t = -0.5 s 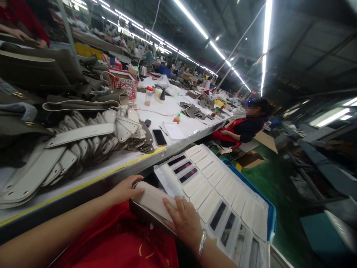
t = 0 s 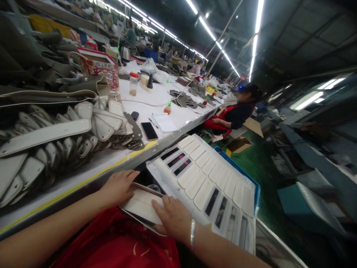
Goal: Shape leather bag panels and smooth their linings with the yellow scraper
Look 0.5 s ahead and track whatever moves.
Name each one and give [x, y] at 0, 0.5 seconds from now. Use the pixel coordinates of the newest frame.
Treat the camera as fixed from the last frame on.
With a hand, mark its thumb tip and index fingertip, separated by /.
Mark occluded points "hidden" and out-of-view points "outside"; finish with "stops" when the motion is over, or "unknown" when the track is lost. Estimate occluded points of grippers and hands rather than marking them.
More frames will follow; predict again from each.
cream-bottomed bag lining: [143, 205] [154, 209]
olive leather bag shell: [139, 220] [149, 193]
left hand: [133, 192]/[141, 176] [145, 230]/[164, 206]
right hand: [156, 229]/[154, 202] [186, 208]/[185, 199]

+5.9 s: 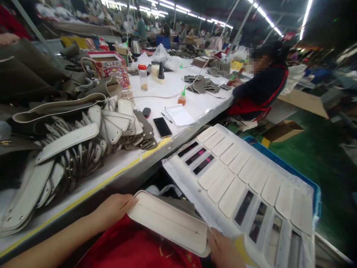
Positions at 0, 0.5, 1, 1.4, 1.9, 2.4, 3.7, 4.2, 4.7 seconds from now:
olive leather bag shell: [175, 204] [172, 204] [174, 203] [173, 206] [173, 203] [175, 203] [175, 202] [171, 200] [167, 204]
left hand: [139, 198]/[129, 211] [140, 198]/[130, 208] [141, 194]/[131, 206] [136, 191]/[129, 209] [136, 200]/[128, 204] [143, 196]/[134, 203] stops
right hand: [209, 229]/[202, 238] [211, 232]/[203, 232] [212, 239]/[205, 242] [210, 240]/[205, 242] [209, 238]/[204, 240] [211, 241]/[205, 238] [211, 237]/[207, 243] [206, 236]/[207, 245] [210, 241]/[208, 246]

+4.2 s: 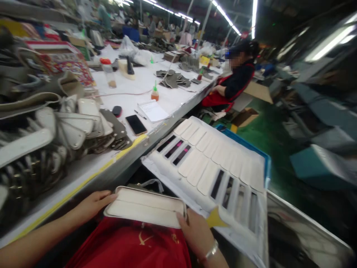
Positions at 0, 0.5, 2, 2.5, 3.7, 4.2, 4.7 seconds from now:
cream-bottomed bag lining: [145, 208] [147, 210] [131, 204] [146, 207] [157, 212] [139, 210] [142, 211]
olive leather bag shell: [148, 191] [145, 195] [141, 191] [144, 223] [155, 198] [143, 194] [146, 195]
right hand: [181, 213]/[183, 220] [185, 216]/[185, 221] [174, 213]/[179, 214] [176, 211]/[182, 215] [109, 216]/[122, 203] [183, 212]/[190, 218] [179, 214]/[186, 213]

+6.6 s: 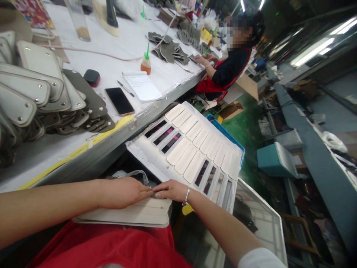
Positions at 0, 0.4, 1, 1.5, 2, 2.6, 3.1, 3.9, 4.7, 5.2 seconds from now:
cream-bottomed bag lining: [124, 213] [122, 211] [122, 210] [128, 210] [139, 215] [116, 217] [119, 213] [117, 212] [128, 203] [121, 194]
olive leather bag shell: [124, 224] [121, 224] [120, 226] [124, 225] [143, 198] [129, 199] [132, 197] [130, 195] [128, 190] [127, 183]
left hand: [138, 197]/[153, 196] [125, 195]/[145, 195] [101, 193]/[124, 190] [89, 195]/[114, 187] [111, 213]/[131, 202] [147, 229]/[142, 234] [149, 223]/[150, 222] [154, 219]/[152, 221] [127, 212]/[126, 217] [126, 208]/[127, 210]
right hand: [155, 196]/[150, 192] [142, 195]/[136, 191] [118, 191]/[113, 189] [114, 191]/[109, 190] [165, 202]/[163, 189] [166, 235]/[162, 234] [167, 234]/[161, 232] [161, 218]/[152, 240] [152, 217]/[139, 227] unknown

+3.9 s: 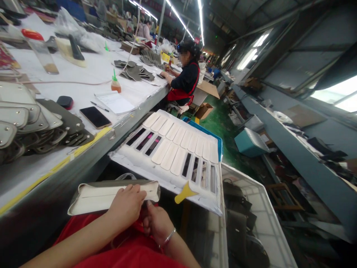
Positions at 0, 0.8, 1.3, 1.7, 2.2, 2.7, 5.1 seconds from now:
cream-bottomed bag lining: [108, 199] [116, 191] [109, 186] [114, 188] [114, 188] [110, 188] [111, 197]
olive leather bag shell: [117, 184] [115, 180] [113, 177] [117, 176] [114, 176] [112, 176] [112, 186]
left hand: [142, 197]/[142, 201] [116, 198]/[117, 204] [115, 196]/[117, 198] [88, 203]/[83, 205] [88, 195]/[87, 201] [75, 201]/[83, 196] [148, 204]/[153, 184]
right hand: [149, 198]/[144, 217] [138, 193]/[130, 208] unknown

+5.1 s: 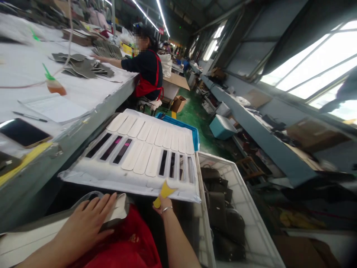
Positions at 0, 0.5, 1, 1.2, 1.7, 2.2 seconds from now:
cream-bottomed bag lining: [47, 237] [52, 242] [69, 217] [75, 214] [66, 215] [70, 218]
olive leather bag shell: [47, 221] [59, 249] [65, 204] [67, 205] [59, 206] [64, 208]
yellow scraper: hidden [159, 200] [132, 193] [127, 190] [120, 188] [121, 187]
left hand: [110, 224]/[116, 198] [103, 220]/[113, 194] [111, 198]/[124, 197] [110, 198]/[125, 197] [103, 195]/[117, 197] [115, 179]/[112, 198]

